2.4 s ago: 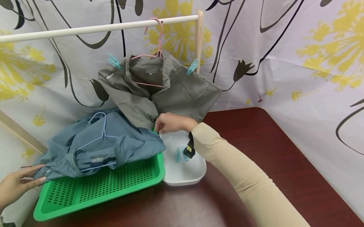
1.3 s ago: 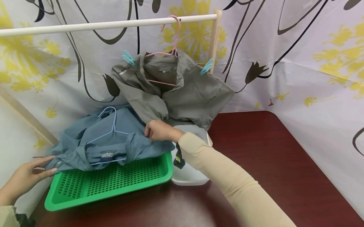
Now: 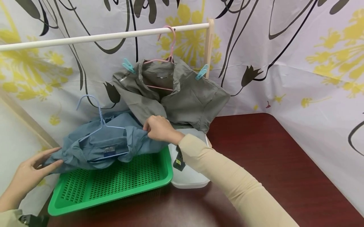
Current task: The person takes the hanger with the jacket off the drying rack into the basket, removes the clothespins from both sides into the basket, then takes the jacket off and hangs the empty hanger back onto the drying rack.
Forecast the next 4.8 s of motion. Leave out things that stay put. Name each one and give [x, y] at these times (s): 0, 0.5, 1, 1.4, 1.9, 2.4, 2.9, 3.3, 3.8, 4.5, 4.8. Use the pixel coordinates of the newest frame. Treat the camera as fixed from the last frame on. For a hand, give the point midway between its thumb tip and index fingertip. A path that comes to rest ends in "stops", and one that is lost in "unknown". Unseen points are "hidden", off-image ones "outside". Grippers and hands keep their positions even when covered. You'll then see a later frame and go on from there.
blue jacket: [105, 143] [102, 132] [103, 129] [102, 128] [103, 128] [104, 127] [104, 131] [105, 134] [103, 138] [112, 135] [113, 135]
blue wire hanger: [104, 131] [100, 114] [105, 107] [105, 105] [109, 105] [118, 107] [124, 115] [129, 122] [127, 119] [129, 112] [121, 106]
left hand: [65, 152] [58, 132] [58, 127] [57, 127] [59, 125] [57, 122] [48, 131] [50, 137] [41, 151] [66, 144] [69, 146]
right hand: [151, 130] [152, 114] [154, 109] [131, 95] [115, 100] [127, 103] [134, 113] [138, 121] [139, 119] [139, 110] [131, 104]

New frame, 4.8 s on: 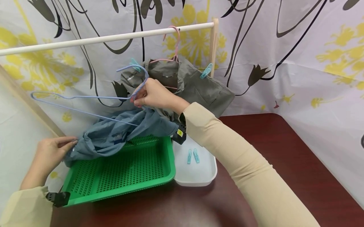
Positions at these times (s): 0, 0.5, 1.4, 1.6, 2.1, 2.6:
blue jacket: [119, 132] [118, 134] [122, 139] [122, 140] [124, 144] [122, 149]
blue wire hanger: [126, 104] [118, 97] [108, 71] [109, 69] [124, 78] [139, 94]
left hand: [79, 142] [84, 144] [89, 150] [90, 153] [89, 164] [85, 169]
right hand: [136, 103] [127, 97] [114, 70] [117, 66] [133, 76] [147, 90]

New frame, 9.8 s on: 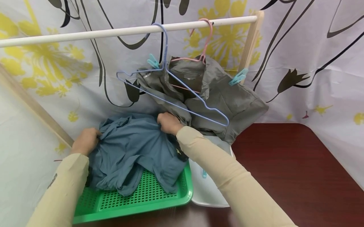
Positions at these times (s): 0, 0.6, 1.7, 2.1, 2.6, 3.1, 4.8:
blue jacket: [136, 153] [127, 139] [117, 131] [130, 159] [131, 161] stops
left hand: [103, 138] [97, 121] [115, 93] [133, 152] [134, 166] [133, 183] [111, 134]
right hand: [167, 125] [156, 113] [127, 108] [148, 156] [150, 155] [158, 168] [150, 127]

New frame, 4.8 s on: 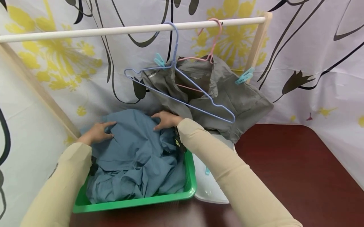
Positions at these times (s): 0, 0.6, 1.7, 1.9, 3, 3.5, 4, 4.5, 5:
blue jacket: [136, 158] [139, 161] [135, 150] [134, 153] [143, 178] [147, 175] [146, 177] [139, 177] [137, 171]
left hand: [118, 129] [113, 131] [113, 106] [121, 109] [145, 175] [146, 181] [145, 164] [135, 146] [122, 132]
right hand: [156, 124] [163, 128] [145, 109] [142, 117] [156, 180] [157, 186] [153, 170] [140, 152] [129, 136]

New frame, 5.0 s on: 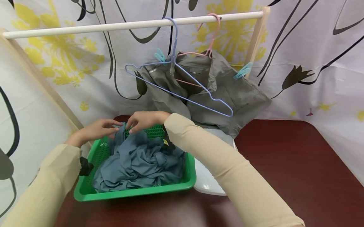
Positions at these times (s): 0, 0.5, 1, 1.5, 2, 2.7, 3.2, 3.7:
blue jacket: [138, 163] [136, 163] [137, 163] [139, 161] [142, 168] [146, 169] stops
left hand: [124, 127] [118, 123] [121, 126] [126, 129] [143, 159] [147, 174] [144, 147] [120, 125]
right hand: [130, 131] [123, 126] [125, 128] [131, 132] [148, 172] [182, 170] [220, 152] [245, 129]

